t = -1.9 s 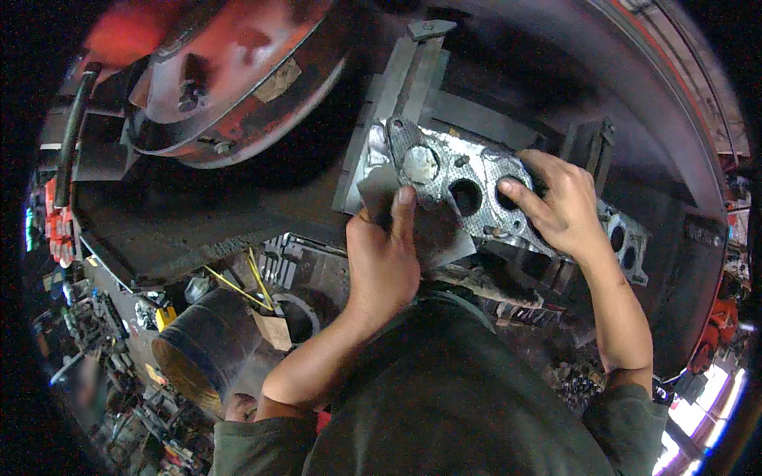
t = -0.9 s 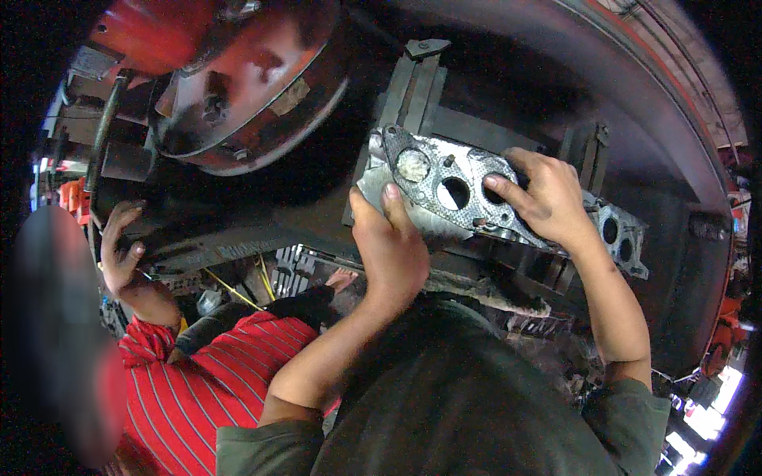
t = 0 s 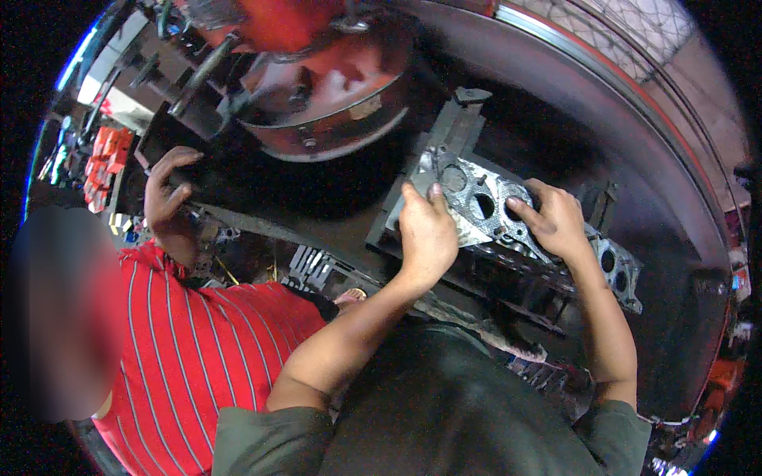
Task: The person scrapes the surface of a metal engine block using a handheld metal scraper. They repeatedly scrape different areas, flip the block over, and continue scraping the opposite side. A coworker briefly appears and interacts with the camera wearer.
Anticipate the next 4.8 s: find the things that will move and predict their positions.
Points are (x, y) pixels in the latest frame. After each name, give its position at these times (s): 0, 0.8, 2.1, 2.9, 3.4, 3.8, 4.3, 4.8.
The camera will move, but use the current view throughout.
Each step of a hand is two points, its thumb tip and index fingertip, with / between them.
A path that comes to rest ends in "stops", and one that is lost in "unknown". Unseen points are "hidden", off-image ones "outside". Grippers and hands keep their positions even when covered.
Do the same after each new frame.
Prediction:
flat metal scraper blade: (457, 226) (465, 210) (442, 219) (393, 172) (406, 186) (421, 202) (418, 223) (396, 212)
left hand: (437, 186)/(426, 190) (454, 185)/(442, 192) (434, 193)/(426, 193) (379, 157)/(383, 152) (378, 152)/(401, 153) (392, 174)/(411, 171) (401, 196)/(413, 183) (377, 181)/(389, 178)
right hand: (510, 202)/(524, 191) (486, 211)/(506, 198) (459, 224)/(490, 209) (447, 171)/(456, 155) (441, 159)/(451, 158) (431, 158)/(443, 161) (475, 235)/(479, 226) (461, 230)/(471, 217)

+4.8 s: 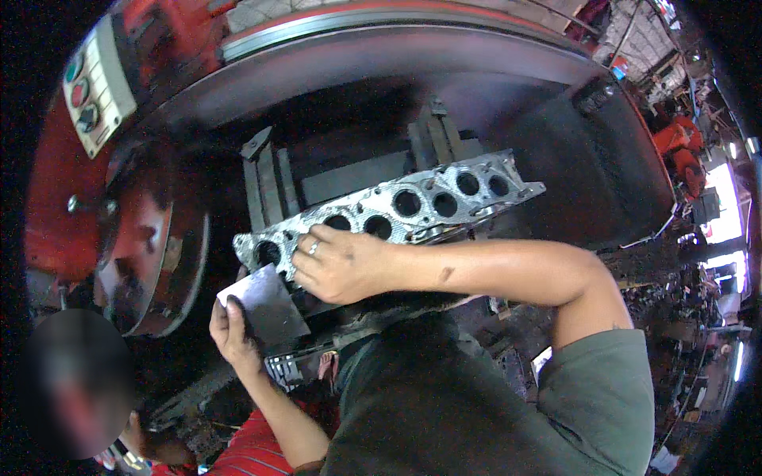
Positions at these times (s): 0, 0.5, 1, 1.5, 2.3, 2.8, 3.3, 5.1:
flat metal scraper blade: (264, 307) (306, 316) (533, 227) (543, 200) (525, 213) (538, 156) (490, 140) (441, 126)
left hand: (229, 300)/(238, 284) (291, 344)/(261, 327) (542, 259)/(542, 236) (462, 216)/(451, 192) (479, 214)/(457, 191) (475, 215)/(453, 193) (477, 214)/(454, 191) (486, 203)/(458, 186)
right hand: (312, 284)/(312, 265) (521, 229)/(533, 196) (542, 228)/(531, 224) (555, 180)/(537, 176) (534, 193)/(524, 195) (543, 135)/(535, 129) (484, 122)/(476, 119) (446, 121)/(427, 110)

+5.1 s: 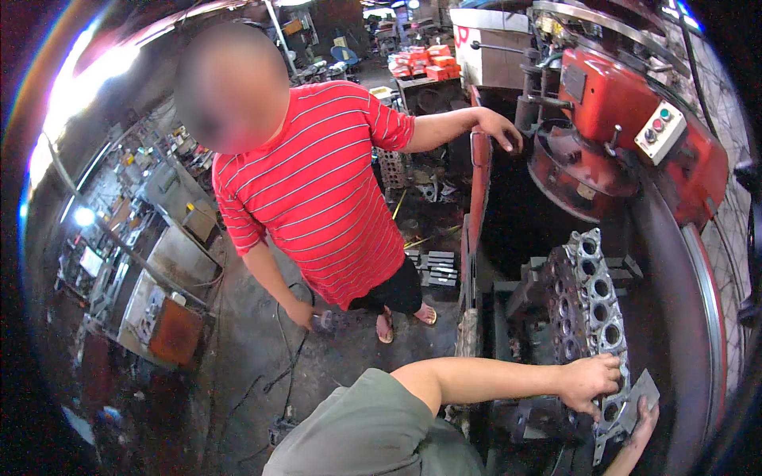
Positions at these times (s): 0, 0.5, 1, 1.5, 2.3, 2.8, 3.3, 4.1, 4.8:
flat metal scraper blade: (637, 400) (646, 397) (662, 395) (648, 370) (643, 385) (663, 445) (549, 457) (559, 434) (561, 434)
left hand: (587, 421)/(606, 392) (591, 416)/(609, 389) (591, 410)/(618, 385) (581, 390)/(602, 371) (584, 403)/(604, 381) (586, 403)/(608, 380) (592, 375)/(611, 362) (587, 376)/(608, 366) (588, 371)/(602, 361)
right hand: (643, 398)/(648, 389) (652, 394)/(659, 382) (671, 390)/(675, 383) (656, 361)/(659, 351) (651, 381)/(656, 370) (677, 446)/(687, 438) (567, 458)/(572, 454) (574, 436)/(580, 437) (575, 438)/(577, 437)

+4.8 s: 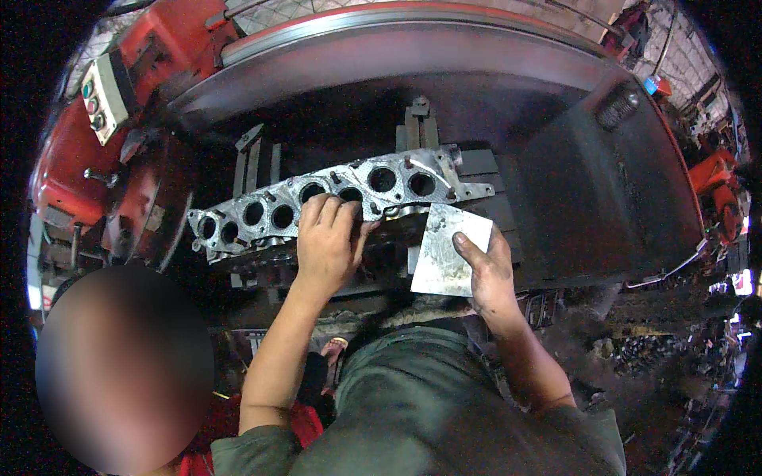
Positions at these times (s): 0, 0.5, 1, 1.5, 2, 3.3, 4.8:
flat metal scraper blade: (450, 250) (449, 250) (432, 247) (435, 250) (423, 243) (418, 241) (416, 247)
right hand: (458, 232)/(456, 222) (451, 231)/(449, 216) (437, 228)/(439, 214) (443, 236)/(442, 222) (429, 218)/(426, 209) (412, 226)/(408, 213) (424, 226)/(419, 216)

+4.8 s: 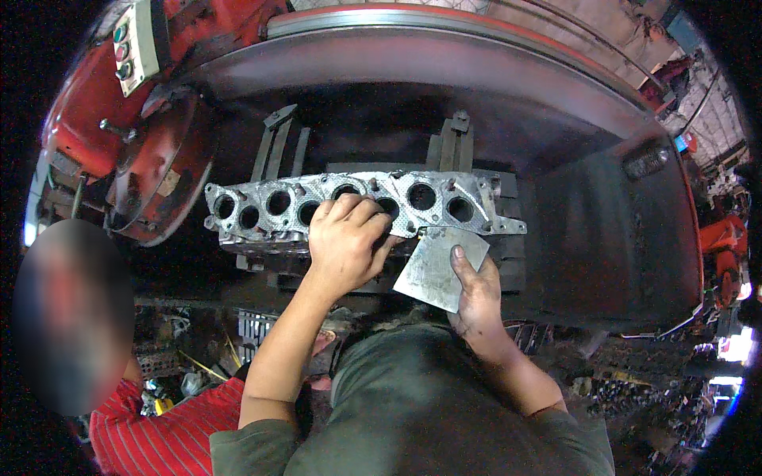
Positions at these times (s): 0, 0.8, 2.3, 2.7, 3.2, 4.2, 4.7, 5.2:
flat metal scraper blade: (441, 268) (451, 267) (459, 262) (449, 263) stops
left hand: (394, 240)/(386, 221) (393, 243)/(386, 222) (352, 461)/(351, 451) (315, 289)/(300, 271) (397, 190)/(368, 166) (401, 200)/(376, 168) stops
right hand: (454, 249)/(447, 236) (459, 254)/(450, 239) (473, 240)/(473, 228) (463, 244)/(453, 232) (453, 244)/(447, 229) (477, 281)/(485, 275) unknown

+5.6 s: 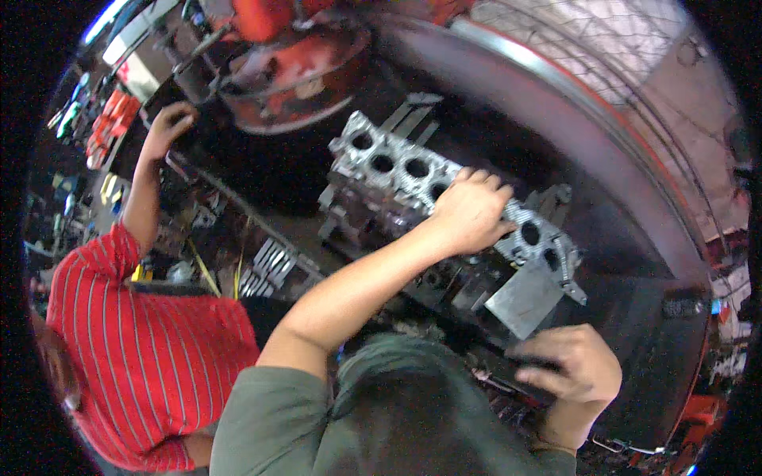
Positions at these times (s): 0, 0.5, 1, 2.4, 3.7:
flat metal scraper blade: (525, 299) (525, 299) (523, 300) (599, 241) (583, 230)
left hand: (509, 229)/(504, 194) (507, 229)/(502, 194) (503, 221)/(500, 190) (495, 222)/(495, 191) (535, 283)/(546, 260)
right hand: (518, 378)/(519, 356) (468, 423)/(474, 410) (532, 286)/(523, 277) (593, 228)/(594, 220) (578, 216)/(572, 211)

